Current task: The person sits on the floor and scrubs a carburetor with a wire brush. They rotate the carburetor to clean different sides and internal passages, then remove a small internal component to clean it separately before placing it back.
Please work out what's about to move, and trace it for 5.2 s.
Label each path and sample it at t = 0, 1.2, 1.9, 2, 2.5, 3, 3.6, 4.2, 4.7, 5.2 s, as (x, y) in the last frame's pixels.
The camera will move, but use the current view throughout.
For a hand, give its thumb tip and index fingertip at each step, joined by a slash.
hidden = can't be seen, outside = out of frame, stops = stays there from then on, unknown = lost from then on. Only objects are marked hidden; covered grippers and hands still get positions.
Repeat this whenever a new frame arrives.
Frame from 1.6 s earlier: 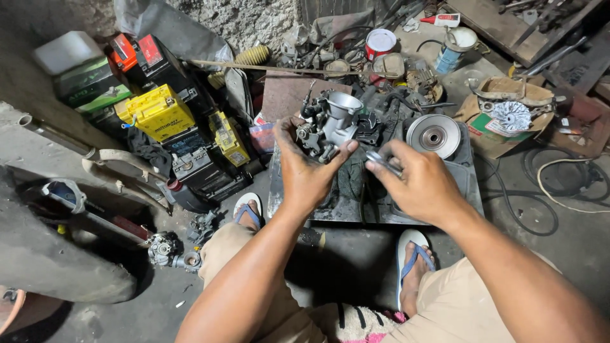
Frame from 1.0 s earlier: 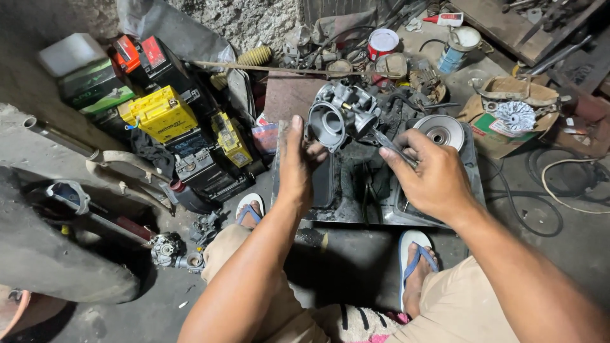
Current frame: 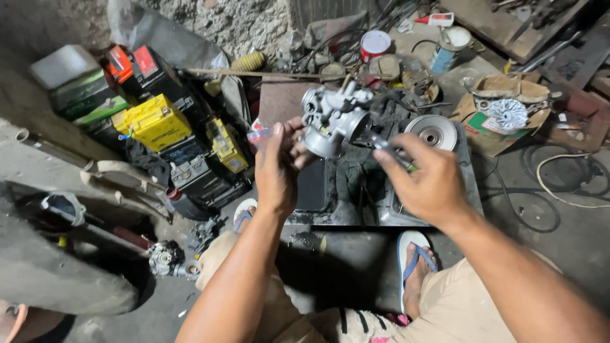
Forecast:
silver metal carburetor: (335, 119) (309, 139) (302, 134) (301, 136) (304, 136) (300, 136) (301, 137) (311, 139) stops
small dark-handled scrub brush: (387, 150) (362, 175) (361, 166) (351, 164) (366, 167) (356, 162) (347, 174) (356, 182) (359, 171) (358, 170)
left hand: (278, 125)/(299, 121) (292, 127)/(294, 124) (266, 123)/(286, 111) (264, 124)/(282, 112) (267, 122)/(285, 112) (260, 121)/(276, 114) (262, 124)/(275, 116) (275, 122)/(283, 119) (266, 119)/(273, 118) (268, 119)/(284, 119)
right hand: (380, 157)/(385, 150) (356, 181)/(363, 175) (355, 170)/(360, 168) (352, 172)/(358, 171) (360, 166)/(362, 172) (359, 168)/(363, 166) (354, 181)/(360, 185) (344, 194)/(352, 178) (353, 178)/(359, 164) (346, 181)/(353, 164)

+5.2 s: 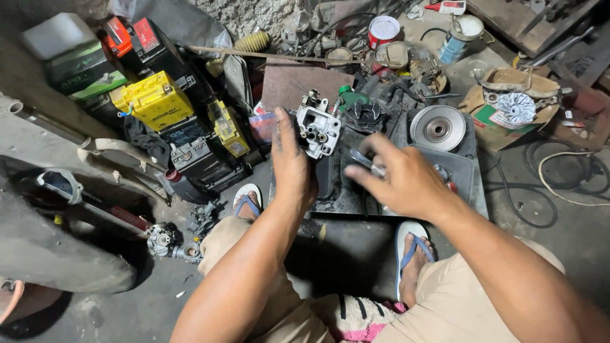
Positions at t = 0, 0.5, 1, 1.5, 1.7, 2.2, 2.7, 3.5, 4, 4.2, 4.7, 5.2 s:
small dark-handled scrub brush: (366, 162) (366, 163) (373, 157) (371, 164) (368, 150) (379, 153) (377, 146) (377, 161) (370, 157) (375, 146) (367, 154) (371, 157)
left hand: (277, 105)/(291, 107) (275, 105)/(289, 109) (273, 120)/(300, 112) (276, 106)/(278, 108) (279, 107)/(286, 106) (281, 108)/(285, 108) (281, 108)/(282, 111) (289, 111)/(290, 110) (284, 115)/(291, 111) (289, 118)/(293, 114) (281, 114)/(281, 112) (280, 109)/(277, 111)
right hand: (354, 173)/(361, 156) (359, 168)/(365, 157) (364, 163)/(372, 151) (361, 162)/(376, 173) (367, 155)/(374, 164) (372, 151)/(380, 158) (381, 152)/(383, 152) (366, 166)/(375, 157) (366, 166)/(371, 157) (374, 149)/(378, 157) (365, 155)/(373, 161) (363, 159)/(369, 158)

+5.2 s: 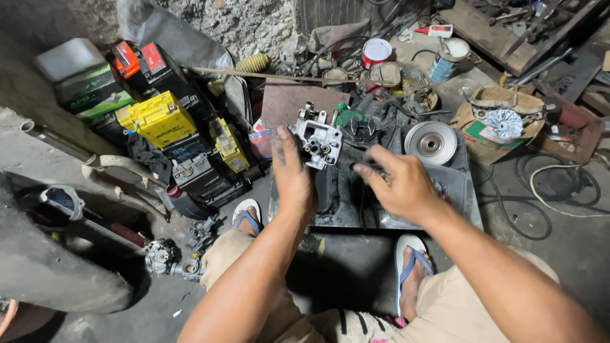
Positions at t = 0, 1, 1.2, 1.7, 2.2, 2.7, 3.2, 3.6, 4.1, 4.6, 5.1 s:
silver metal carburetor: (317, 138) (320, 138) (321, 140) (320, 140) (321, 138) (319, 135) (318, 136) (329, 138) (330, 135) (326, 132) (327, 131)
small dark-handled scrub brush: (368, 167) (370, 165) (369, 158) (367, 159) (373, 159) (412, 157) (380, 156) (375, 148) (396, 149) (387, 156) (383, 155)
left hand: (282, 122)/(279, 124) (287, 124)/(289, 126) (287, 125)/(291, 126) (288, 124)/(291, 126) (290, 126)/(298, 124) (292, 128)/(287, 130) (324, 133)/(297, 126) (301, 126)/(303, 131) (303, 126)/(298, 131) (327, 132)/(302, 118) (329, 129)/(306, 116)
right hand: (360, 169)/(367, 168) (363, 172)/(371, 162) (365, 160)/(370, 165) (364, 162)/(369, 167) (367, 162)/(371, 167) (424, 169)/(415, 162) (395, 172)/(400, 170) (387, 162)/(387, 150) (407, 159)/(415, 149) (404, 167)/(416, 164) (394, 165)/(403, 161)

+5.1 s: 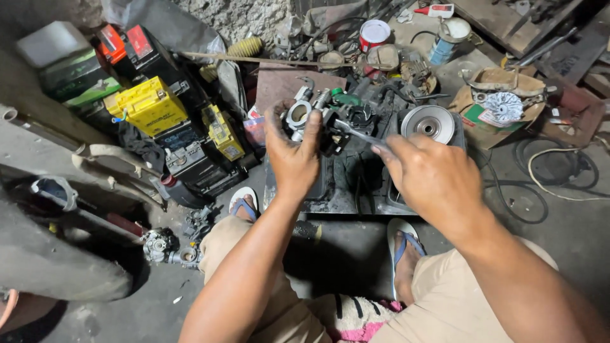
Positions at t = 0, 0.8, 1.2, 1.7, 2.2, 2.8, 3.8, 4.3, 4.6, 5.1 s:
silver metal carburetor: (315, 117) (328, 130) (333, 129) (332, 129) (329, 127) (329, 126) (324, 125) (327, 125) (322, 122) (321, 121)
small dark-handled scrub brush: (374, 141) (366, 136) (386, 110) (376, 125) (385, 129) (385, 134) (384, 135) (381, 125) (381, 132) (392, 127)
left hand: (316, 116)/(293, 103) (291, 110)/(305, 120) (297, 109)/(307, 119) (304, 112)/(305, 115) (322, 123)/(307, 114) (332, 125)/(311, 113) (330, 128)/(306, 110) (333, 129)/(308, 112) (325, 124)/(301, 109) (315, 121)/(300, 111)
right hand: (385, 151)/(394, 147) (374, 146)/(379, 143) (398, 125)/(406, 125) (391, 135)/(397, 130) (403, 142)/(409, 138) (400, 147)/(408, 143) (399, 146)/(410, 143) (392, 135)/(398, 131) (394, 147)/(399, 136) (411, 144)/(417, 138)

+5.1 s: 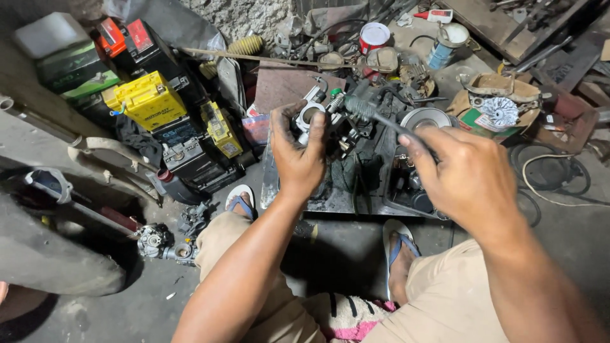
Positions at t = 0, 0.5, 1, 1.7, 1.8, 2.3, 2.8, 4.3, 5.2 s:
silver metal carburetor: (324, 118) (330, 120) (331, 116) (352, 129) (355, 129) (354, 118) (353, 115) (365, 110) (367, 108)
small dark-handled scrub brush: (395, 127) (381, 127) (387, 113) (377, 111) (380, 110) (405, 96) (401, 96) (422, 90) (427, 88)
left hand: (319, 117)/(304, 107) (327, 118)/(311, 107) (329, 118)/(309, 104) (368, 156)/(334, 113) (371, 159)/(336, 115) (351, 146)/(295, 86) (319, 129)/(328, 114) (313, 123)/(322, 127) (333, 135)/(335, 140)
right hand: (413, 144)/(419, 137) (394, 140)/(399, 133) (401, 131)/(406, 124) (366, 127)/(366, 133) (364, 128)/(366, 127) (373, 126)/(382, 116) (365, 124)/(375, 111) (388, 118)/(396, 110) (386, 116)/(397, 106)

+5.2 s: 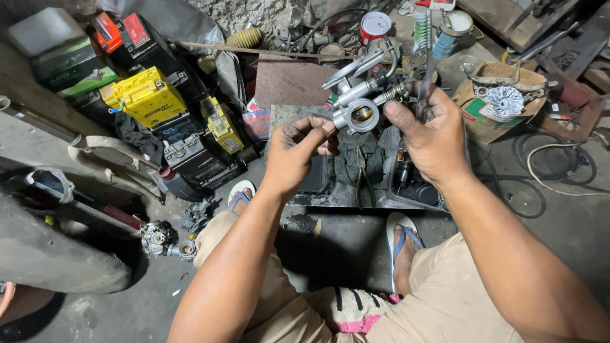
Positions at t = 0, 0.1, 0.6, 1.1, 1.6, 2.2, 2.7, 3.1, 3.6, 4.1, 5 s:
silver metal carburetor: (365, 96) (365, 96) (365, 96) (356, 102) (348, 106) (351, 113) (351, 118) (353, 120) (356, 126) (351, 124) (343, 133)
small dark-handled scrub brush: (427, 73) (427, 73) (428, 74) (412, 79) (422, 78) (438, 80) (406, 105) (398, 119) (394, 142) (383, 141) (383, 144)
left hand: (331, 125)/(333, 130) (331, 125)/(332, 130) (335, 124)/(333, 130) (365, 153)/(318, 82) (319, 121)/(311, 100) (313, 125)/(327, 110) (316, 118)/(330, 91) (329, 130)/(327, 87) (336, 137)/(334, 91) (318, 128)/(330, 96) (312, 125)/(333, 94)
right hand: (385, 104)/(397, 93) (384, 106)/(395, 94) (391, 110)/(400, 98) (371, 115)/(385, 100) (392, 114)/(393, 102) (404, 119)/(399, 110) (397, 146)/(397, 119) (395, 155)/(407, 124) (391, 167)/(392, 145) (387, 163)/(398, 137) (373, 171)/(365, 169)

